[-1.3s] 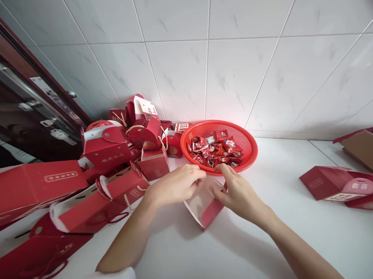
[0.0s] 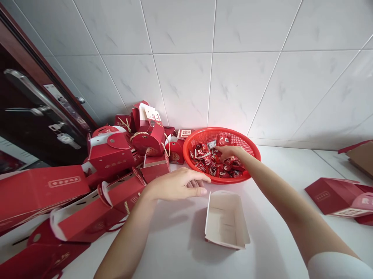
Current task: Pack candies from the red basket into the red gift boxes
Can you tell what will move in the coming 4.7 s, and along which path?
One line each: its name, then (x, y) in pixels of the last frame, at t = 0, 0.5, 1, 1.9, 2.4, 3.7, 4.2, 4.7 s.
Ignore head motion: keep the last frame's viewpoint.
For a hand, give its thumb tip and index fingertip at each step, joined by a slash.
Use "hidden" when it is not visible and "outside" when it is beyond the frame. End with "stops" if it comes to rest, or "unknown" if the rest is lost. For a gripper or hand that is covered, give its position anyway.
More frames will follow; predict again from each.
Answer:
left hand: (208, 193)/(211, 184) (206, 193)/(211, 184) (208, 173)/(211, 170) (218, 149)/(215, 147) (214, 146)/(209, 148) (214, 147)/(208, 146) stops
right hand: (223, 163)/(212, 148) (217, 161)/(217, 159) unknown

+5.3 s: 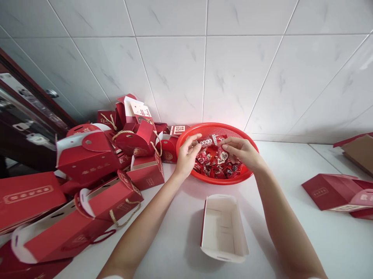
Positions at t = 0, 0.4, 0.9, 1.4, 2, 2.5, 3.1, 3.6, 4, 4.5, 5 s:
dark red candy with white lettering: (207, 142) (210, 145) (209, 142) (202, 138) (210, 141) (205, 139) (206, 139) (204, 138) (190, 132) stops
red candy with white heart label: (222, 154) (217, 160) (214, 159) (216, 147) (215, 150) (212, 148) (213, 148) (211, 147) (198, 137) stops
left hand: (203, 143)/(201, 135) (206, 147)/(207, 142) (208, 150)/(203, 141) (203, 146)/(196, 138) (209, 151)/(205, 141) (205, 148)/(199, 139) (206, 148)/(200, 139) (204, 147)/(198, 138) (192, 140)/(184, 136) stops
right hand: (221, 146)/(221, 147) (210, 150)/(221, 148) (210, 152)/(220, 150) (220, 150)/(225, 147) (217, 150)/(219, 148) (219, 174)/(218, 170) (214, 176)/(208, 171) (215, 159)/(214, 164) (223, 154)/(215, 152) (223, 161)/(220, 162) (221, 163)/(215, 163)

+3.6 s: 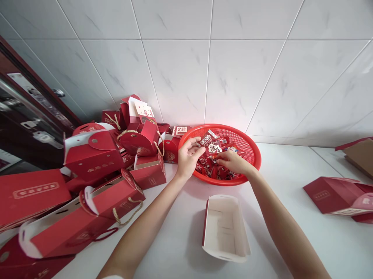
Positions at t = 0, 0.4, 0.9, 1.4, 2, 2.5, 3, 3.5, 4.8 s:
dark red candy with white lettering: (206, 139) (193, 133) (191, 132) (192, 133) (192, 133) (193, 133) (193, 133) (192, 132) (203, 136)
red candy with white heart label: (214, 148) (201, 138) (198, 137) (199, 139) (200, 139) (201, 139) (201, 139) (200, 139) hidden
left hand: (206, 148)/(201, 139) (195, 141)/(187, 137) (193, 140)/(185, 135) (193, 140)/(186, 135) (194, 141)/(186, 135) (194, 141)/(187, 135) (195, 141)/(187, 135) (194, 141)/(186, 135) (203, 145)/(203, 143)
right hand: (217, 160)/(216, 165) (225, 155)/(217, 153) (225, 162)/(222, 163) (223, 164)/(217, 164) (223, 163)/(217, 163) (221, 157)/(216, 159) (207, 159)/(202, 154) (221, 146)/(223, 144) (213, 146)/(220, 140)

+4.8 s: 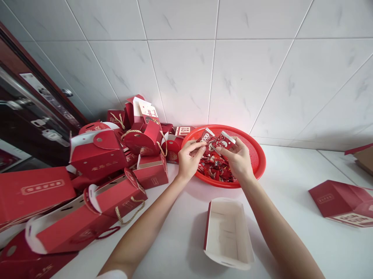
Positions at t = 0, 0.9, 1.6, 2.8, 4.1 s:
red candy with cartoon face and white edges: (222, 143) (220, 147) (230, 142) (219, 149) (218, 149)
right hand: (216, 147)/(224, 141) (212, 150)/(218, 146) (224, 140)/(225, 139) (224, 136)/(221, 142) (236, 172)/(231, 175)

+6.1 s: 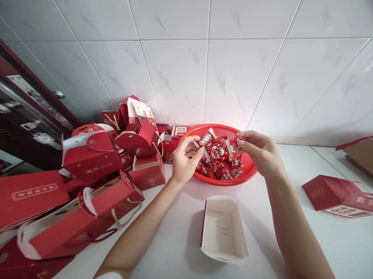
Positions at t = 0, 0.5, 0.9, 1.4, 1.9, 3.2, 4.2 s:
dark red candy with white lettering: (205, 139) (203, 138) (203, 138) (206, 139) (216, 163) (226, 220) (231, 235)
red candy with white heart label: hidden hidden hidden hidden (213, 181) (210, 232) hidden
red candy with cartoon face and white edges: (217, 150) (216, 150) (216, 150) (219, 151) (228, 214) (216, 238) (216, 238)
small red wrapped candy: (238, 139) (235, 143) (237, 140) (233, 150) (242, 217) (255, 227) (253, 223)
left hand: (205, 149)/(199, 141) (203, 147)/(197, 139) (203, 147)/(197, 139) (207, 149)/(199, 139) (207, 173)/(214, 159) (212, 215)/(233, 221) unknown
right hand: (236, 141)/(236, 138) (232, 146)/(236, 138) (235, 143)/(240, 138) (229, 154)/(232, 149) (242, 216)/(237, 226) (253, 231)/(246, 243) (256, 225)/(250, 236)

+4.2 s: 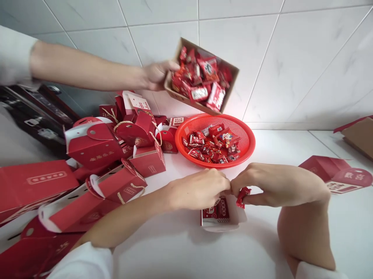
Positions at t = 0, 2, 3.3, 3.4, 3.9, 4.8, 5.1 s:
small red gift box with white interior: (221, 212) (221, 212) (223, 212) (223, 211) (223, 211) (218, 204) (220, 205)
small red wrapped candy: (242, 197) (223, 187) hidden hidden hidden hidden hidden
right hand: (244, 199)/(239, 208) (228, 183)/(218, 184) (242, 200)/(243, 211) (242, 201)/(242, 212) (242, 206)/(240, 217) (237, 202)/(224, 202) (232, 207)/(222, 205)

